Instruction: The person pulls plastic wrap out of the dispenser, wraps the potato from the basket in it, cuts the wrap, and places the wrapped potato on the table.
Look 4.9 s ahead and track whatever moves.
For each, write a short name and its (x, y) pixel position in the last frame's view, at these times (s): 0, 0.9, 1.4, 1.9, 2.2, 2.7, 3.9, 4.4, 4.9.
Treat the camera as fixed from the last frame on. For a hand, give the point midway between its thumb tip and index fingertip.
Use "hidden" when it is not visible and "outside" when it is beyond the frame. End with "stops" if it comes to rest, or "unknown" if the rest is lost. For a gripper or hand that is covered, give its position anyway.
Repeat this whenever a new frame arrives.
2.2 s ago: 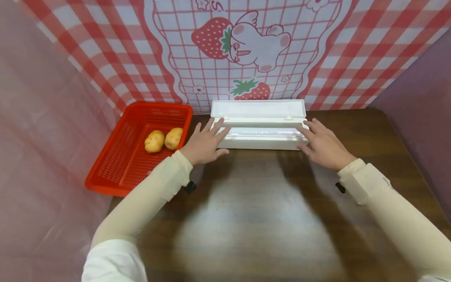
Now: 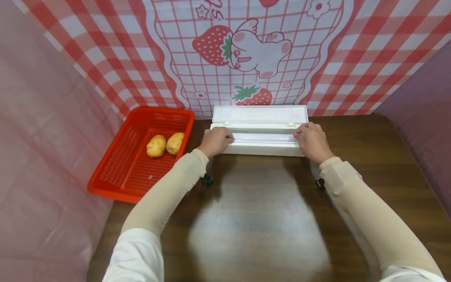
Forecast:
left hand: (238, 141) (234, 134) (227, 134) (226, 135) (225, 132) (225, 129) (222, 124) stops
right hand: (299, 136) (300, 135) (301, 132) (302, 132) (303, 131) (304, 130) (306, 127) stops

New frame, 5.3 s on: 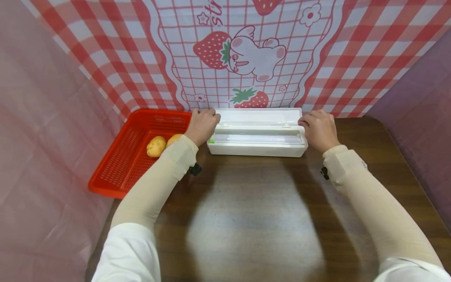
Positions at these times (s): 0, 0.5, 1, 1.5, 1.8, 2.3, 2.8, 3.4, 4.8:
clear plastic wrap sheet: (259, 132) (258, 131) (258, 130) (259, 129) (259, 128) (259, 127) (260, 125) (260, 123) (261, 119)
left hand: (220, 121) (219, 120) (219, 117) (219, 115) (220, 115) (219, 112) (219, 108) (218, 102) (216, 95)
right hand: (303, 122) (303, 120) (305, 118) (306, 116) (307, 115) (309, 112) (311, 109) (312, 104) (317, 94)

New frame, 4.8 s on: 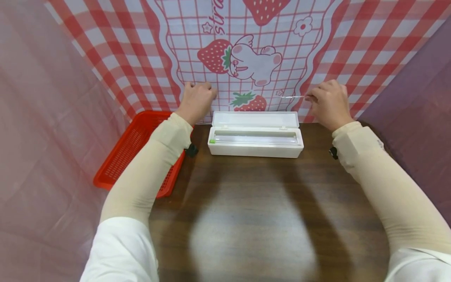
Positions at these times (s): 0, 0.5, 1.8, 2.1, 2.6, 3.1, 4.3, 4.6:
clear plastic wrap sheet: (259, 120) (259, 117) (260, 111) (260, 110) (262, 107) (262, 104) (261, 97) (262, 96)
left hand: (218, 97) (217, 93) (216, 82) (217, 79) (219, 71) (217, 67) (214, 54) (213, 51)
right hand: (310, 97) (312, 92) (317, 79) (319, 75) (323, 71) (325, 64) (329, 47) (331, 43)

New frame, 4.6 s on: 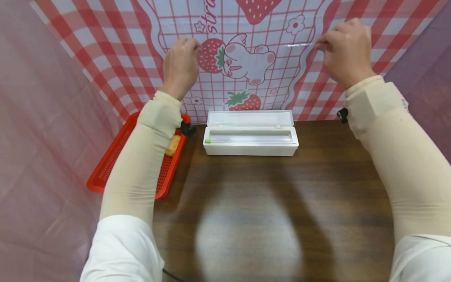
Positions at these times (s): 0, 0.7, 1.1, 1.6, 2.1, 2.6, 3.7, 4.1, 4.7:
clear plastic wrap sheet: (256, 95) (255, 91) (255, 89) (256, 92) (260, 109) (263, 153) (255, 190) stops
left hand: (206, 50) (204, 44) (203, 43) (201, 50) (200, 86) (202, 164) (209, 229) (211, 235) (210, 236)
right hand: (323, 42) (325, 34) (325, 32) (331, 39) (346, 81) (344, 163) (296, 237) (298, 239) (297, 242)

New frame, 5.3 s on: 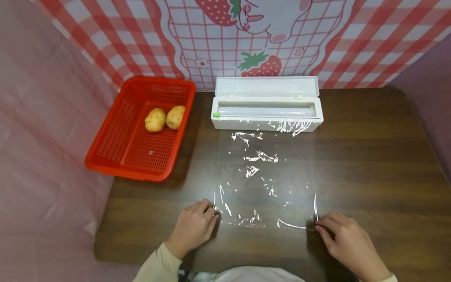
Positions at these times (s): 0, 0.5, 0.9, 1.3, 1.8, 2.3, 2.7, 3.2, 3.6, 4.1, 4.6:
left hand: (220, 213) (195, 177) (180, 149) (172, 136) (164, 129) (161, 124) (160, 124) (159, 120) (160, 117) stops
right hand: (318, 224) (327, 212) (334, 209) stops

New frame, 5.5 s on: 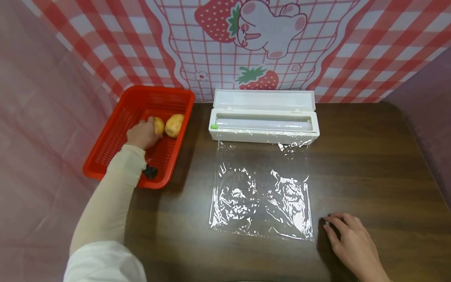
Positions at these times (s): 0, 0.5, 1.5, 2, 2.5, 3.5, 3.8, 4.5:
yellow potato: (157, 126) (152, 122) (176, 117) (204, 136) (234, 162) (268, 201) stops
left hand: (163, 128) (157, 123) (182, 118) (211, 138) (239, 164) (270, 202) (271, 204) (269, 206)
right hand: (328, 223) (326, 221) (321, 212) (315, 207) (294, 203) (284, 224) (277, 235) (278, 224)

